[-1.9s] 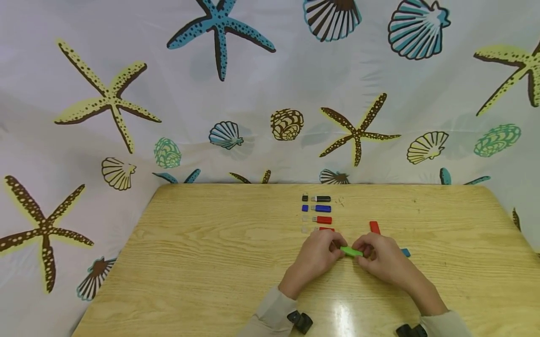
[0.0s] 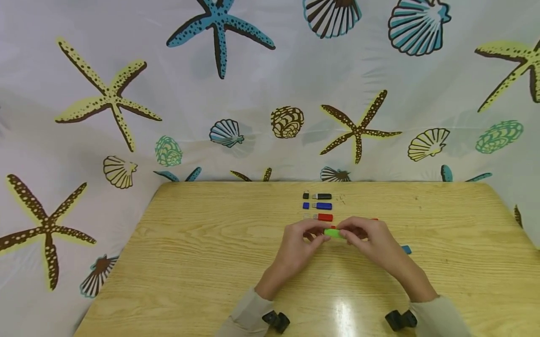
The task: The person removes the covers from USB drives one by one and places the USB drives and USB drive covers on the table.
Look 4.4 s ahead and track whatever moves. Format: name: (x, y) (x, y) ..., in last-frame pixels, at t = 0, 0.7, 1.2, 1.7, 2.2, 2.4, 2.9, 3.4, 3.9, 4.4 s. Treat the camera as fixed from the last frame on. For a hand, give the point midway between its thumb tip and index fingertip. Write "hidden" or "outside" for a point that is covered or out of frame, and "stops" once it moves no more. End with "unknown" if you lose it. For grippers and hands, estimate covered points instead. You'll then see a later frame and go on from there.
green USB drive: (336, 234) (332, 237) (328, 240) (327, 241) (326, 240) (326, 240) (341, 231) (338, 233) (333, 234) (330, 237)
green USB cap: (327, 232) (320, 235) (316, 239) (314, 240) (313, 239) (313, 240) (292, 225) (297, 229) (299, 233) (302, 237)
left hand: (312, 225) (304, 229) (301, 232) (300, 232) (299, 232) (298, 233) (278, 219) (282, 223) (284, 227) (287, 230)
right hand: (317, 225) (312, 231) (309, 234) (309, 235) (308, 234) (308, 235) (323, 226) (320, 228) (316, 229) (312, 231)

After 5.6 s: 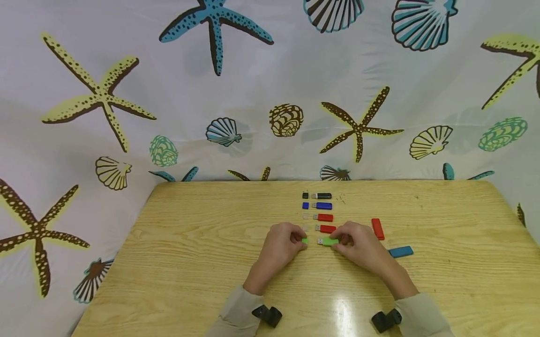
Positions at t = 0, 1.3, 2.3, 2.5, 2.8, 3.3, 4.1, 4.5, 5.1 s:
left hand: (290, 234) (289, 235) (292, 228) (294, 227) (298, 225) (303, 224) (316, 226) (324, 225) (330, 222)
right hand: (311, 236) (312, 235) (323, 222) (327, 220) (335, 218) (343, 217) (350, 220) stops

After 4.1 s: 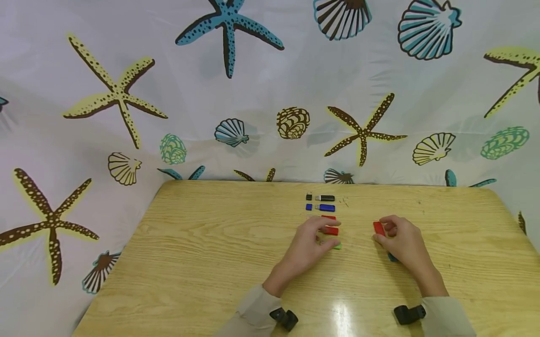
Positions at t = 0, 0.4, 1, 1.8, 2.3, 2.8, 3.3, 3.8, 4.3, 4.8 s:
red USB drive: (381, 230) (381, 232) (379, 232) (369, 232) (367, 233) (362, 236) (356, 239) (350, 240) (341, 243) (337, 245)
red USB cap: (377, 224) (374, 226) (369, 225) (358, 227) (354, 229) (349, 231) (343, 235) (336, 237) (327, 240) (324, 242)
left hand: (319, 226) (327, 226) (332, 224) (336, 221) (336, 223) (331, 224) (325, 229) (319, 230) (313, 233) (308, 235)
right hand: (352, 223) (354, 225) (350, 223) (344, 225) (340, 226) (336, 229) (330, 232) (326, 233) (320, 236) (317, 239)

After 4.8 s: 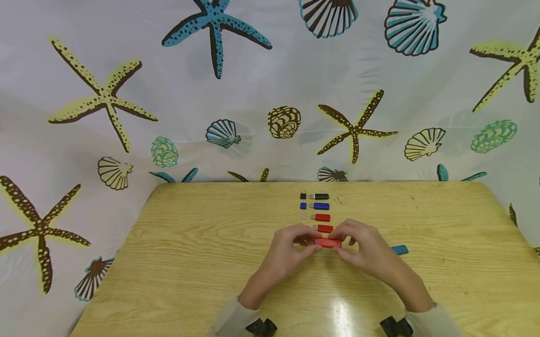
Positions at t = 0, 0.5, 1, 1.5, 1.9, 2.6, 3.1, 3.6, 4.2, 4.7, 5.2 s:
red USB drive: (331, 243) (327, 249) (323, 249) (323, 250) (322, 251) (340, 239) (336, 243) (334, 244) (331, 250) (330, 254) (330, 258)
red USB cap: (318, 241) (313, 247) (310, 247) (309, 248) (309, 249) (294, 234) (297, 238) (299, 242) (301, 248) (302, 252) (302, 255)
left hand: (303, 234) (299, 240) (297, 241) (295, 241) (295, 242) (281, 229) (283, 232) (285, 236) (286, 241) (287, 246) (287, 248)
right hand: (311, 237) (308, 241) (305, 242) (304, 242) (305, 243) (322, 234) (318, 237) (316, 238) (313, 244) (312, 247) (312, 251)

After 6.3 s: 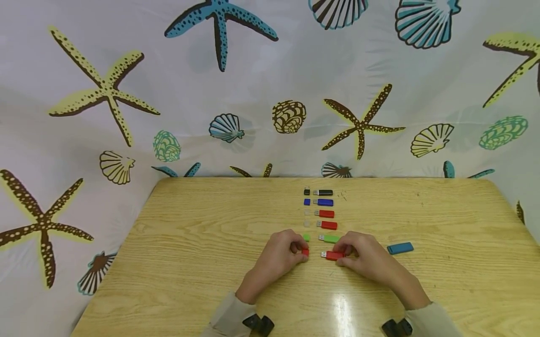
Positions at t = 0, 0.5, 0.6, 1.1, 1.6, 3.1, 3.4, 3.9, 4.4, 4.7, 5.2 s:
teal blue USB drive: (400, 248) (400, 248) (400, 248) (400, 248) (400, 248) (399, 251) (398, 251) (395, 256) (385, 259) stops
left hand: (290, 246) (291, 245) (291, 243) (292, 236) (303, 239) (328, 240) (333, 241) (340, 241) (345, 242) (350, 243) (351, 246)
right hand: (314, 248) (314, 245) (316, 244) (323, 241) (340, 240) (372, 243) (372, 243) (369, 248) (360, 251) stops

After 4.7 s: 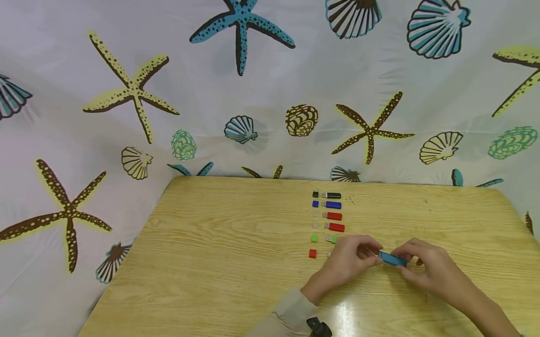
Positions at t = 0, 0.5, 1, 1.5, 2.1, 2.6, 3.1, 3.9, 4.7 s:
teal blue USB drive: (392, 258) (390, 259) (385, 257) (374, 253) (358, 245) (347, 244) (340, 242) (337, 241) (336, 238)
left hand: (358, 245) (358, 248) (351, 248) (344, 248) (334, 241) (327, 233) (319, 230) (313, 229) (310, 226)
right hand: (367, 254) (366, 253) (362, 249) (353, 243) (340, 233) (328, 228) (323, 229) (318, 232) (318, 232)

